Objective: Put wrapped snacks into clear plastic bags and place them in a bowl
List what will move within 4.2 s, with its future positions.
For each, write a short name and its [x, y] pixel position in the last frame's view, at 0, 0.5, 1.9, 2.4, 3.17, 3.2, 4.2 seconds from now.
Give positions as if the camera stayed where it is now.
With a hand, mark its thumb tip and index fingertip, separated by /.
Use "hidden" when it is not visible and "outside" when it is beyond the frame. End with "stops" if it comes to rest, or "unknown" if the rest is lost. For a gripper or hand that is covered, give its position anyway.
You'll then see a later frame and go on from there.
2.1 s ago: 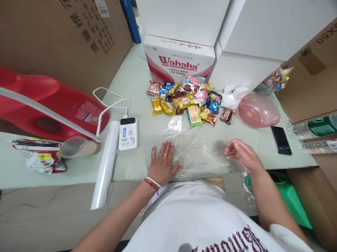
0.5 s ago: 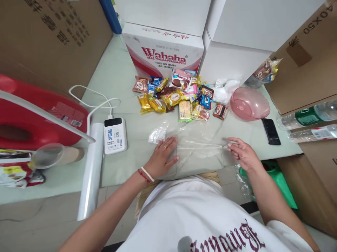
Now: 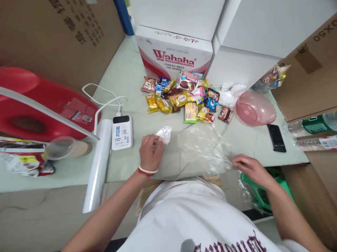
clear plastic bag: [205, 148] [263, 191] hidden hidden hidden hidden hidden
clear plastic bag: [164, 134] [174, 139] [193, 144] [182, 143] [197, 137] stops
left hand: [162, 140]/[164, 141] [169, 136]/[168, 136] [192, 139]/[189, 144] [163, 146]/[159, 148] [188, 138]/[185, 143] [188, 138]/[184, 143] [189, 141]/[187, 144]

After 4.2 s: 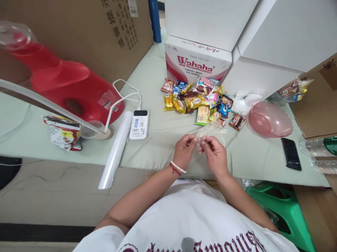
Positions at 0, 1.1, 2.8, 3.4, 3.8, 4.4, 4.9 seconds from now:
clear plastic bag: [206, 137] [193, 142] [197, 149] [194, 152] [194, 153] [189, 154] [191, 152]
green-edged cracker packet: [203, 115] [203, 115] hidden [190, 145] [204, 141] [188, 144] [191, 147]
left hand: [199, 139]/[196, 142] [176, 138]/[172, 143] [182, 161]/[177, 142] [180, 157]/[177, 140] [172, 161]/[172, 139] [165, 162]/[167, 143] [165, 170]/[172, 164]
right hand: [202, 140]/[201, 139] [216, 131]/[219, 132] unknown

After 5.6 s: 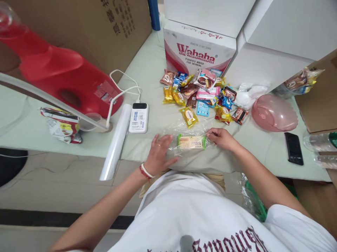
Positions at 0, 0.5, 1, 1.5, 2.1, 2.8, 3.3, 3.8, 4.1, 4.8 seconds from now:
clear plastic bag: [189, 141] [188, 136] [195, 145] [186, 145] [181, 144] [178, 147] [181, 149] [198, 150] [199, 150] [184, 148]
green-edged cracker packet: [192, 142] [192, 142] [194, 148] [188, 146] [190, 146] [189, 148] [188, 149] [194, 148] [193, 149] [184, 148]
left hand: [176, 155]/[173, 139] [171, 146]/[175, 142] [188, 147]/[192, 143] [176, 138]/[176, 130] [177, 124]/[175, 122] [154, 150]/[156, 154] [171, 148]/[167, 149] [193, 154]/[196, 153] [191, 155]/[196, 153] [176, 150]/[179, 145]
right hand: [206, 135]/[206, 138] [207, 123]/[206, 118] [197, 132]/[198, 135] [201, 157]/[189, 152] [201, 156]/[188, 152] [202, 157]/[189, 155] [201, 158]/[189, 156] [210, 155]/[206, 146] [212, 152]/[212, 153] [185, 158]/[187, 150]

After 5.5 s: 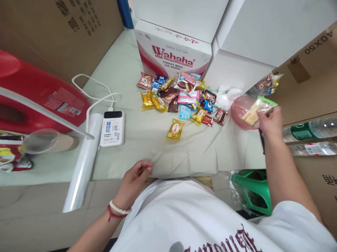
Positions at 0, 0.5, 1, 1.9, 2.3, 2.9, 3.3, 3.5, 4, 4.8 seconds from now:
clear plastic bag: [216, 127] [241, 112] stops
green-edged cracker packet: [216, 127] [241, 112] stops
clear plastic bag: hidden hidden [229, 97] [180, 146] [174, 149] [172, 143] [181, 141] [179, 140] [183, 147] [175, 151]
left hand: [155, 166]/[154, 166] [131, 189]/[130, 192] [132, 184]/[131, 187] [180, 145]/[180, 146] [173, 145]/[174, 147] [168, 141]/[167, 142] [168, 151]/[165, 153] [163, 147]/[155, 145] [184, 150]/[178, 154] [163, 153]/[157, 158]

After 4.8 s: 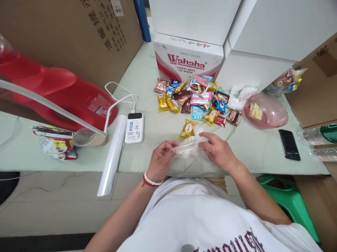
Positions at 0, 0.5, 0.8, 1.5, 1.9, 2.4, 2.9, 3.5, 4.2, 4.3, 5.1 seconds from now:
clear plastic bag: [189, 148] [190, 156] [189, 156] [187, 153] [191, 144] [191, 145] [189, 148] [200, 152] [210, 157] [212, 158] [192, 159]
left hand: [178, 149]/[172, 153] [191, 147]/[183, 153] [175, 138]/[176, 144] [188, 160]/[180, 158] [186, 151]/[184, 155] [178, 144]/[176, 151] [168, 145]/[166, 140] [162, 138]/[160, 144] [219, 149]/[224, 137] [220, 151]/[215, 143] [182, 143]/[178, 146]
right hand: [206, 147]/[198, 149] [205, 158]/[198, 162] [213, 159]/[206, 160] [196, 138]/[197, 147] [199, 137]/[201, 146] [203, 136]/[203, 145] [200, 145]/[203, 153] [211, 150]/[213, 158] unknown

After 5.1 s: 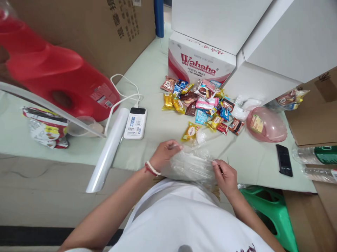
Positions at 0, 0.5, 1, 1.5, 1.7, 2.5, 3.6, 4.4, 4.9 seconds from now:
yellow wrapped snack: [191, 132] [191, 132] [191, 132] [191, 132] [191, 132] [218, 117] [186, 158] [185, 152] [186, 154]
clear plastic bag: [192, 165] [195, 156] [197, 161] [189, 157] [189, 161] [192, 158] [182, 153] [187, 151] [186, 153]
folded clear plastic bag: [202, 135] [202, 135] [214, 131] [216, 134] stops
left hand: [184, 147]/[179, 150] [176, 148]/[168, 147] [178, 155]/[163, 132] [167, 149]/[154, 135] [164, 146]/[161, 144] [172, 172]/[176, 154] [163, 135]/[162, 133] [162, 169]/[174, 156] [160, 170]/[166, 171]
right hand: [212, 164]/[209, 167] [206, 134]/[206, 133] [208, 132]/[210, 124] [212, 141]/[210, 140] [211, 142]/[210, 143] [214, 128]/[215, 119] [194, 163]/[189, 155] [194, 155]/[188, 146] [209, 178]/[204, 177]

